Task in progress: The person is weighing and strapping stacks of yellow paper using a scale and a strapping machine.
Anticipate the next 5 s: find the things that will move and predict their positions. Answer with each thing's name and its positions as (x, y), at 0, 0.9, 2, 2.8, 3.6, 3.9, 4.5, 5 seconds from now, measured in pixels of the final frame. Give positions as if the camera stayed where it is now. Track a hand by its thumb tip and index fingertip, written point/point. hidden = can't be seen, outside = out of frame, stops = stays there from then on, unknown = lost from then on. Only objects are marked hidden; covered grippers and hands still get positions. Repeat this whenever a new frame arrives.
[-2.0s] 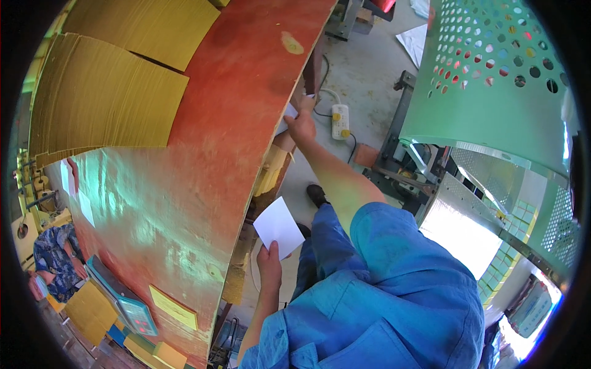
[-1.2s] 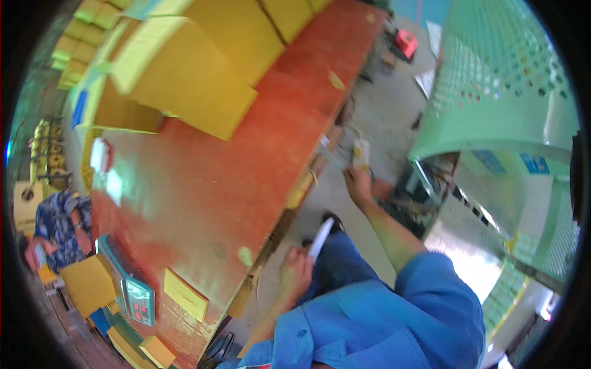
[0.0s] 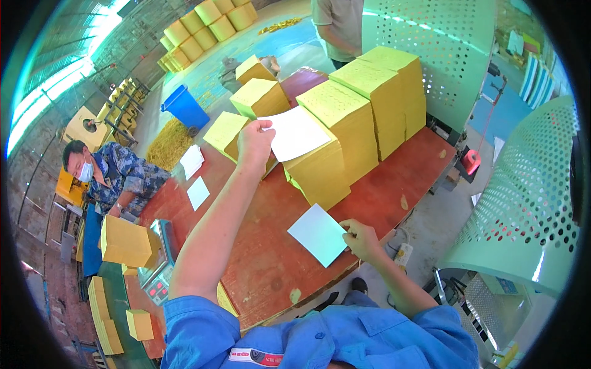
stack of yellow paper: (314, 168) (309, 177) (375, 329) (451, 357) (451, 356) (454, 357) stops
white paper sheet: (295, 134) (293, 152) (291, 324) hidden hidden hidden hidden hidden
white paper sheet: (319, 234) (324, 223) outside outside outside (469, 366) (475, 368) outside
left hand: (272, 133)/(270, 125) (296, 129)/(289, 129) (332, 306)/(352, 298) (441, 333)/(441, 325) (442, 345)/(443, 339) (445, 344)/(444, 337) (446, 343)/(443, 338) (447, 336)/(448, 334)
right hand: (345, 235)/(340, 227) (349, 207)/(345, 203) outside outside outside outside outside/(471, 368) outside/(472, 368)

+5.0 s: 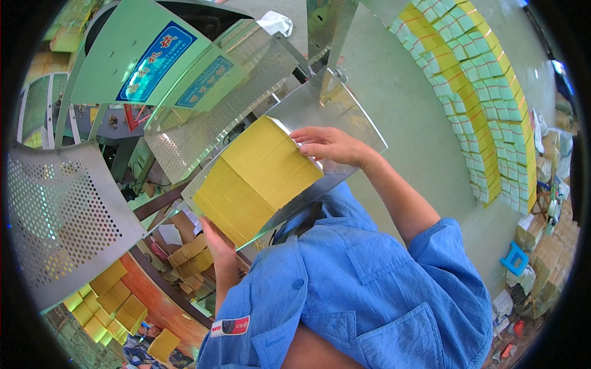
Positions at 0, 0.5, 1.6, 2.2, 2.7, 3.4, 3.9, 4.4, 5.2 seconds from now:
stack of yellow paper: (257, 180) (257, 177) (247, 132) (267, 133) (268, 121) (251, 130) (263, 150) stops
left hand: (201, 216)/(214, 200) (212, 204)/(223, 195) (226, 167)/(232, 150) (232, 171)/(235, 152) (232, 168)/(241, 151) (204, 177)/(211, 161) (204, 178)/(226, 170) (205, 183)/(224, 172) (204, 180)/(227, 168)
right hand: (302, 150)/(294, 137) (294, 141)/(287, 137) (261, 166)/(239, 100) (230, 133)/(204, 90) (243, 148)/(225, 106) (308, 131)/(306, 110) (310, 114)/(311, 112) (319, 116)/(312, 118) (321, 116)/(311, 115)

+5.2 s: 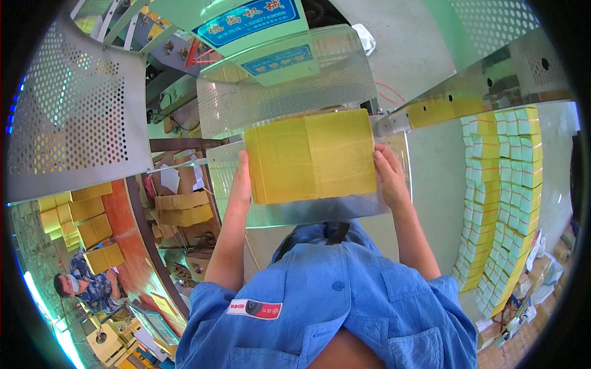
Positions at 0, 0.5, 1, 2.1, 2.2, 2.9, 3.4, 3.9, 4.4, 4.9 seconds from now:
stack of yellow paper: (310, 157) (307, 155) (310, 154) (314, 118) (315, 116) (317, 114) (297, 143) (290, 166) (290, 167) (281, 158)
left hand: (240, 153)/(264, 151) (238, 157)/(254, 150) (250, 161)/(267, 149) (264, 127)/(275, 114) (267, 127)/(276, 115) (269, 122)/(283, 116) (238, 156)/(254, 144) (243, 175)/(244, 170) (239, 176)/(238, 172) (241, 153)/(249, 149)
right hand: (376, 153)/(367, 147) (371, 149)/(362, 140) (373, 149)/(357, 133) (369, 110)/(358, 95) (372, 109)/(361, 95) (364, 111)/(363, 100) (352, 141)/(346, 122) (344, 167)/(341, 154) (345, 171)/(343, 164) (333, 151)/(329, 152)

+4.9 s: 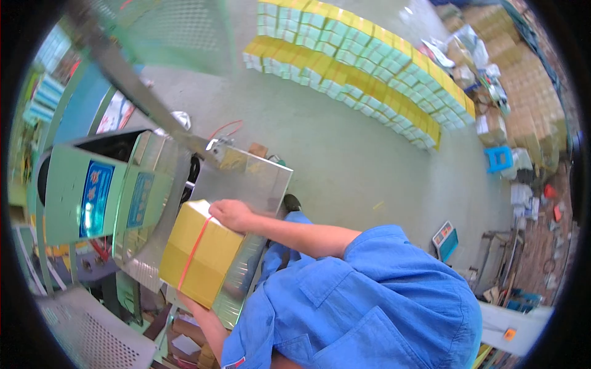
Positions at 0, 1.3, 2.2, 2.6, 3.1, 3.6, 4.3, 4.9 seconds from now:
stack of yellow paper: (200, 252) (457, 136) (488, 133) (473, 139) (450, 137) (447, 130) (447, 130) hidden
left hand: (180, 277)/(183, 270) (437, 112)/(435, 117) (467, 121)/(465, 128) (451, 148)/(453, 149) (435, 153)/(435, 152) (426, 152)/(423, 157) (421, 148)/(417, 154) (442, 228)/(438, 234)
right hand: (211, 211)/(215, 214) (451, 154)/(446, 152) (484, 143)/(479, 143) (465, 144)/(461, 147) (445, 136)/(441, 138) (448, 142)/(446, 146) (446, 146)/(444, 147) (456, 170)/(454, 171)

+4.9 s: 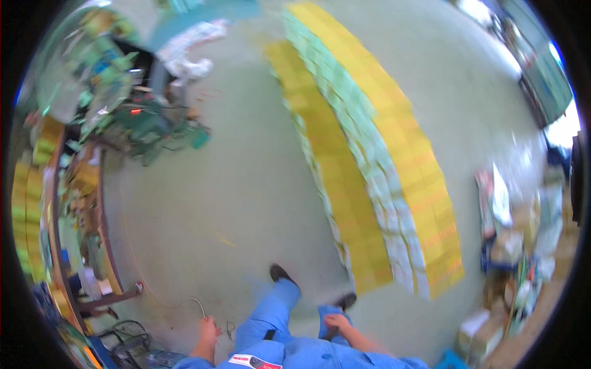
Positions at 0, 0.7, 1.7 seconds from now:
left hand: (211, 315)/(208, 316) (171, 303)/(176, 304) (51, 206)/(51, 207)
right hand: (322, 319)/(322, 318) (258, 241)/(263, 241) (118, 171)/(122, 172)

